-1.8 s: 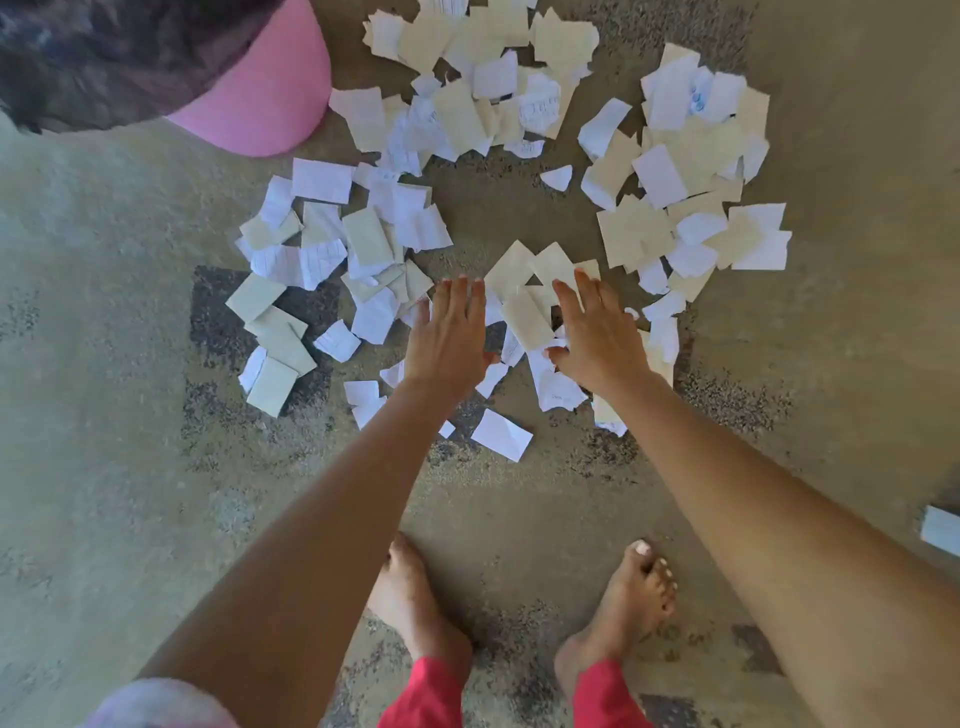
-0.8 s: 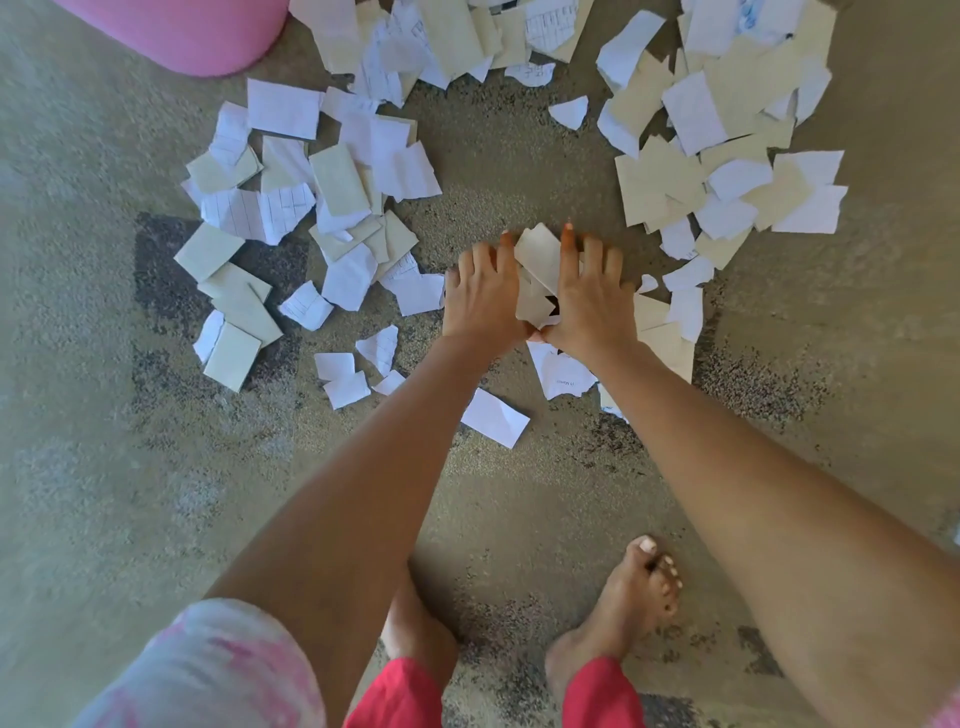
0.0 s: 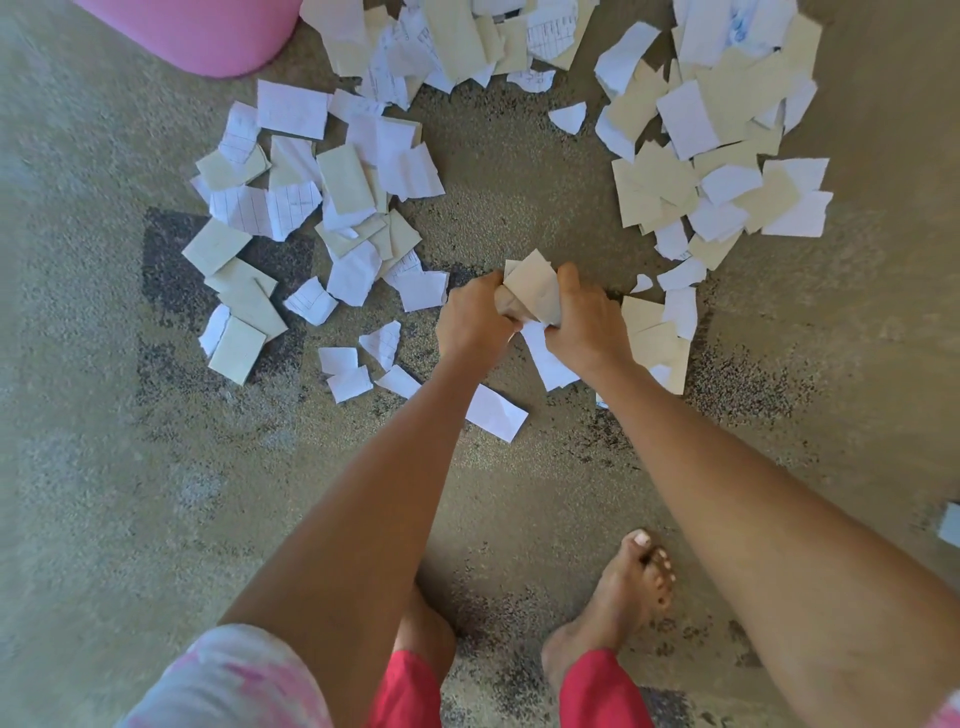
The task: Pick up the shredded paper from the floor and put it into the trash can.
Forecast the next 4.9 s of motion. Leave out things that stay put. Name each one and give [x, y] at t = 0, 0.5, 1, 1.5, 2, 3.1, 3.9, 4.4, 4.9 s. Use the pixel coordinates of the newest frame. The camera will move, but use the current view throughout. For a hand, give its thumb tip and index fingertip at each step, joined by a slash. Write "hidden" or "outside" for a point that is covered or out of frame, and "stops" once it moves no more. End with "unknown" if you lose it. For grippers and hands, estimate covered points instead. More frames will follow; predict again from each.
bunch of cream and white paper scraps: [530, 288] [507, 213] outside hidden hidden outside outside outside hidden
left hand: [513, 323]/[508, 292] [478, 251]/[476, 217] [339, 61]/[317, 11] outside outside outside outside [193, 131]/[207, 70] [277, 209]/[210, 126]
right hand: [556, 327]/[564, 286] [533, 263]/[546, 205] [446, 88]/outside outside unknown

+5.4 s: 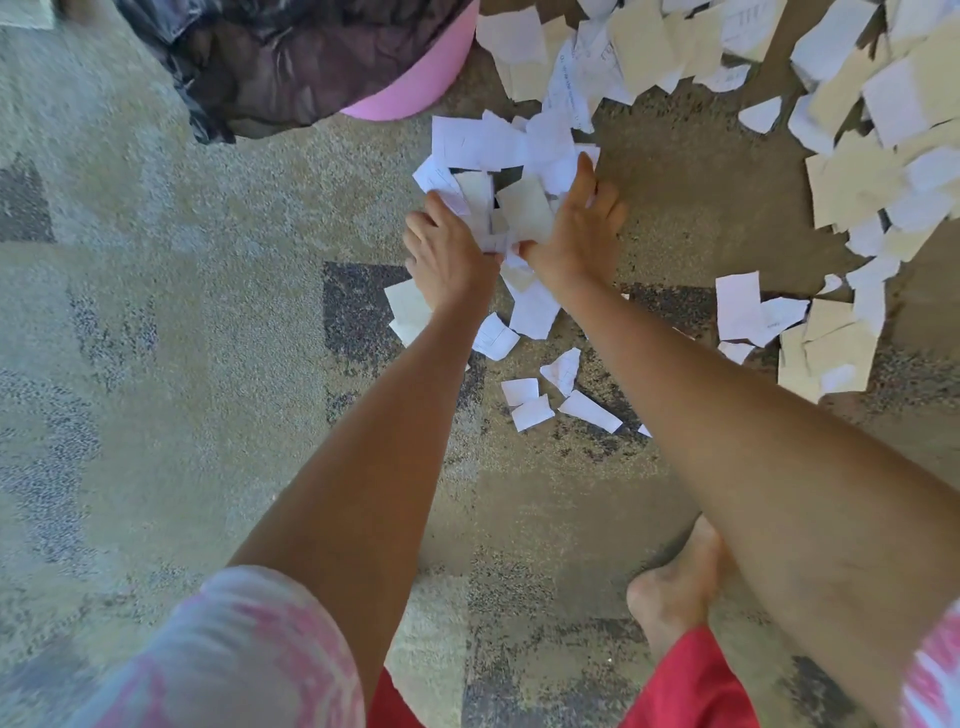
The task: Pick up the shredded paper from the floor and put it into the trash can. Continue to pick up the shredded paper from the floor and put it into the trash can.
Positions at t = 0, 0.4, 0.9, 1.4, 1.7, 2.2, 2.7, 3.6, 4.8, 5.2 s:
bunch of cream and white paper scraps: [471, 210] [482, 210] [484, 205] [477, 209] [457, 183] outside hidden hidden hidden hidden
bunch of white and cream paper scraps: [540, 192] [541, 190] [542, 186] [560, 178] [620, 130] outside outside hidden hidden hidden
bunch of cream paper scraps: [408, 312] [408, 312] [408, 312] [408, 312] [408, 312] [408, 312] [408, 312] [408, 312] [440, 353] [440, 363]
bunch of cream and white paper scraps: [528, 300] [528, 300] [528, 300] [528, 300] [528, 300] [528, 300] [528, 300] [528, 300] [508, 311] [511, 330]
left hand: [499, 255]/[432, 199] [491, 257]/[445, 226] [506, 252]/[468, 233] [490, 236]/[477, 227] [480, 220]/[461, 208] outside outside [405, 185]/[450, 95] [434, 393]/[411, 303] [431, 386]/[427, 349]
right hand: [518, 246]/[588, 159] [513, 242]/[597, 175] [526, 231]/[543, 225] [544, 216]/[564, 215] [609, 166]/[631, 174] outside outside [590, 8]/outside [507, 359]/[492, 264] [518, 359]/[510, 323]

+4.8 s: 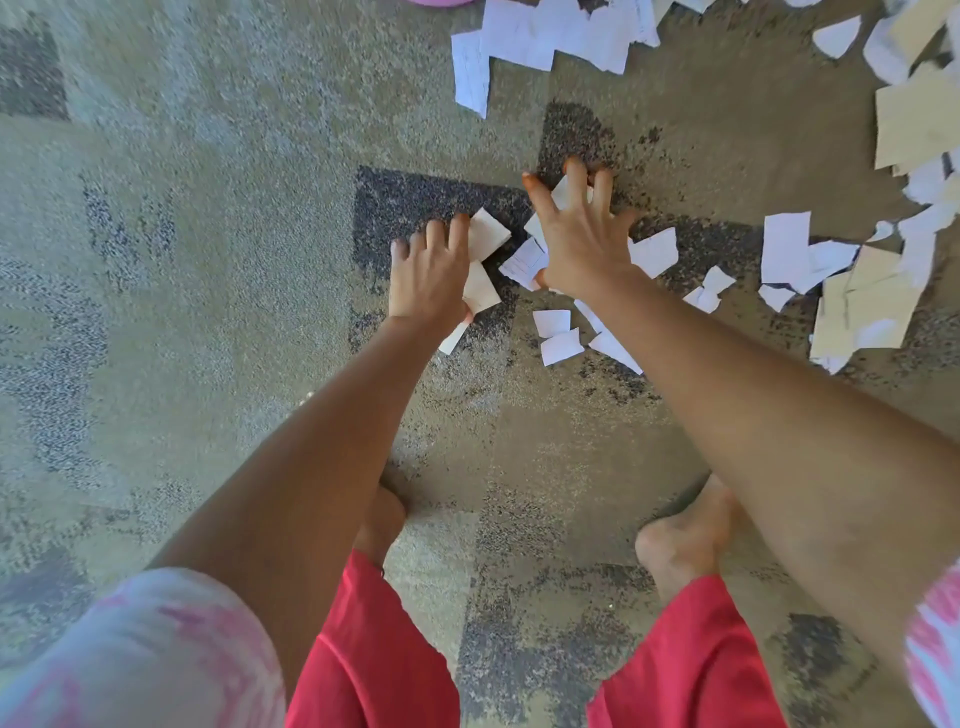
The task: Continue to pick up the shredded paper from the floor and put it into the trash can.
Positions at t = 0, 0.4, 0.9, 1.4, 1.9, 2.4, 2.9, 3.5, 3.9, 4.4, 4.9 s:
bunch of cream paper scraps: [474, 273] [473, 283] [479, 272] [522, 175] outside hidden outside outside hidden hidden hidden
bunch of cream and white paper scraps: [549, 233] [550, 253] [586, 259] [644, 176] outside hidden hidden hidden hidden hidden hidden
small bunch of white paper scraps: [557, 336] [557, 336] [557, 336] [557, 336] [557, 336] [557, 336] [557, 336] [557, 336] [557, 336] [557, 336] [532, 308]
bunch of white paper scraps: [622, 323] [622, 323] [622, 323] [622, 323] [622, 323] [622, 323] [622, 323] [622, 323] [622, 323] [627, 300] [600, 334]
left hand: [463, 318]/[448, 218] [461, 309]/[460, 270] [478, 298]/[477, 263] [518, 208]/[522, 171] outside unknown
right hand: [541, 286]/[536, 182] [553, 288]/[548, 249] [582, 295]/[580, 286] [622, 216]/[630, 198] outside unknown

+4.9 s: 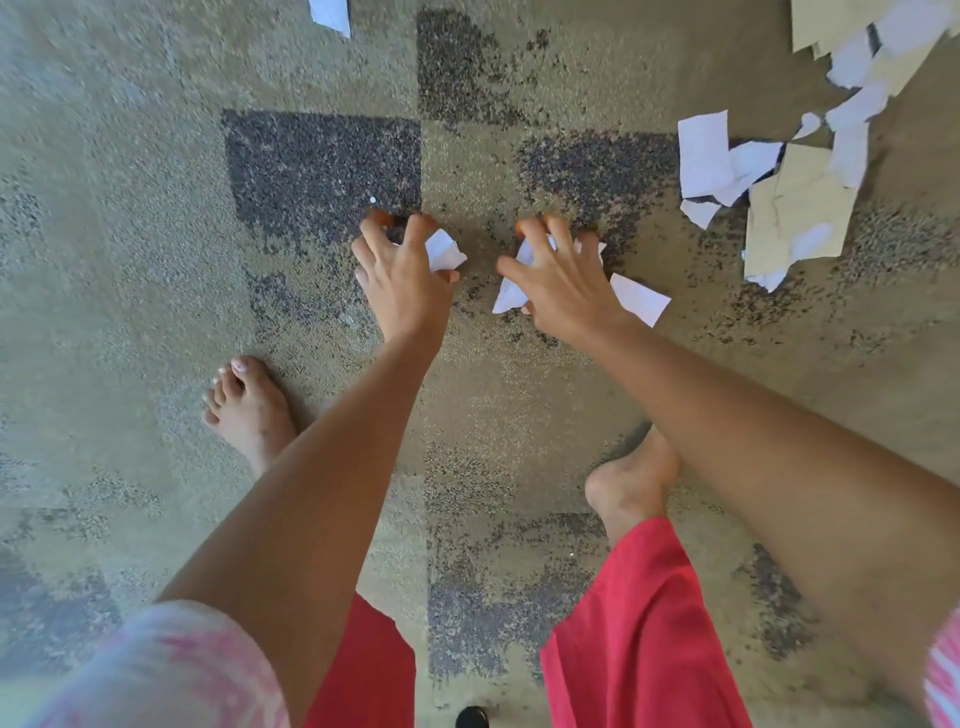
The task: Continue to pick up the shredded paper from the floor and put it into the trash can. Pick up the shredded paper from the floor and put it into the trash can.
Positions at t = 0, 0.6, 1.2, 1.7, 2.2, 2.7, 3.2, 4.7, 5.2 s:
small bunch of white paper scraps: [442, 252] [450, 258] [598, 277] [600, 294] [602, 309] [524, 186] hidden hidden hidden
bunch of white paper scraps: [522, 275] [569, 270] [644, 312] [627, 307] [634, 315] [593, 169] hidden hidden hidden
left hand: [445, 276]/[424, 234] [443, 269]/[438, 242] [571, 307]/[582, 305] [575, 306]/[596, 297] [579, 284]/[593, 284] [485, 186]/[525, 176] unknown
right hand: [554, 309]/[520, 270] [594, 262]/[570, 257] [659, 327]/[652, 315] [651, 323]/[642, 290] [646, 315]/[643, 303] [612, 169]/[597, 149] unknown

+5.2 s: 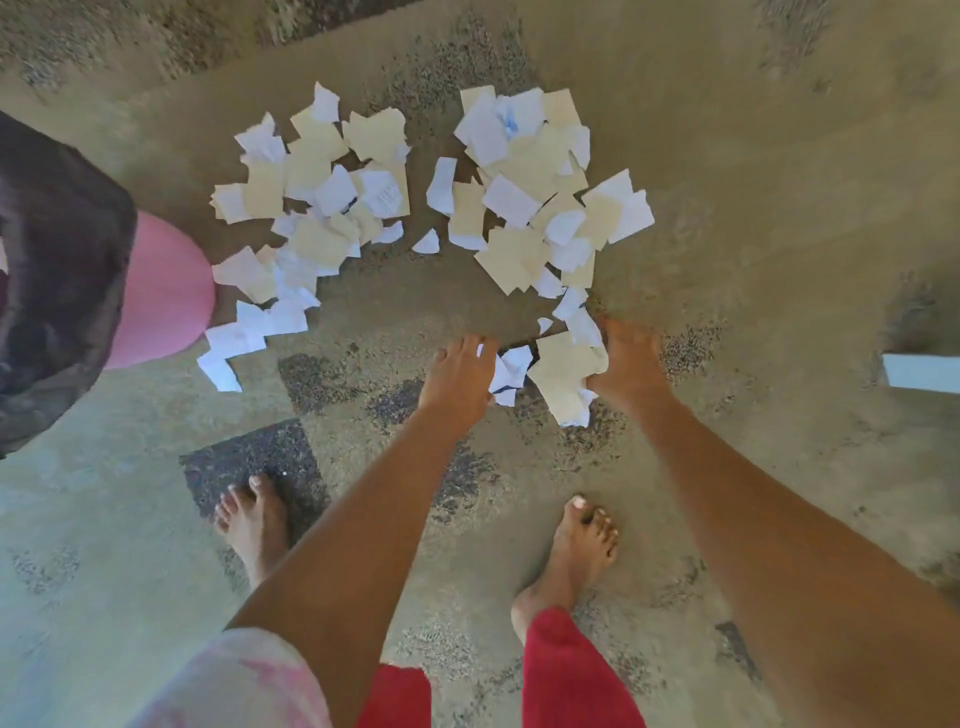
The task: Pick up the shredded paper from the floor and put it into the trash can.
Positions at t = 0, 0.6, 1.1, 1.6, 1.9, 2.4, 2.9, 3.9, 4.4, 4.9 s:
small bunch of white paper scraps: [507, 371] [509, 385] [498, 390] [461, 342] [433, 345] [338, 332] outside hidden hidden hidden
bunch of cream and white paper scraps: [567, 374] [559, 371] [557, 389] [546, 386] [520, 359] [433, 318] [211, 182] [46, 218] [67, 275] [67, 275]
left hand: [485, 393]/[488, 338] [479, 406]/[506, 367] [479, 393]/[492, 376] [445, 346]/[454, 350] [417, 349]/[429, 352] [313, 335]/[338, 339] outside/[16, 228] outside outside [249, 371]/[210, 378]
right hand: [589, 382]/[600, 323] [560, 399]/[554, 339] [563, 388]/[558, 355] [552, 369]/[544, 355] [519, 347]/[518, 334] [406, 308]/[415, 288] [75, 151]/[68, 116] outside outside [238, 224]/[239, 202]

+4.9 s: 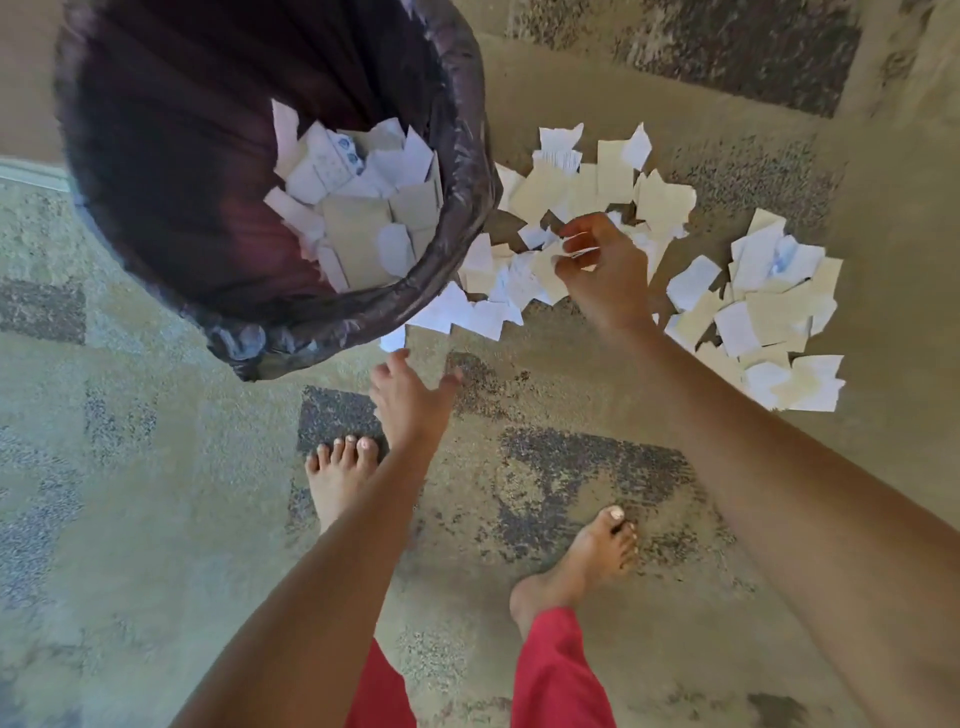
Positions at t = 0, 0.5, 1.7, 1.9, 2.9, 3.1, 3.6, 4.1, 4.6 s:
small bunch of white paper scraps: [438, 312] [453, 305] [497, 336] [512, 344] [528, 346] [535, 331] [521, 246] [244, 114] [218, 148]
bunch of white and cream paper scraps: [510, 273] [488, 272] [530, 316] [529, 328] [580, 328] [599, 311] [595, 190] [379, 57] [292, 124]
left hand: [459, 373]/[410, 353] [479, 302]/[397, 299] [525, 362]/[470, 318] [518, 360]/[490, 333] [528, 352]/[526, 349] [538, 339]/[530, 335] [556, 249]/[529, 250] [297, 103]/[258, 136] [277, 157]/[219, 118]
right hand: [556, 257]/[566, 236] [496, 327]/[482, 233] [560, 348]/[528, 288] [564, 344]/[541, 302] [596, 336]/[593, 310] [609, 321]/[613, 301] [609, 213]/[620, 185] [351, 76]/[371, 39] [290, 157]/[295, 98]

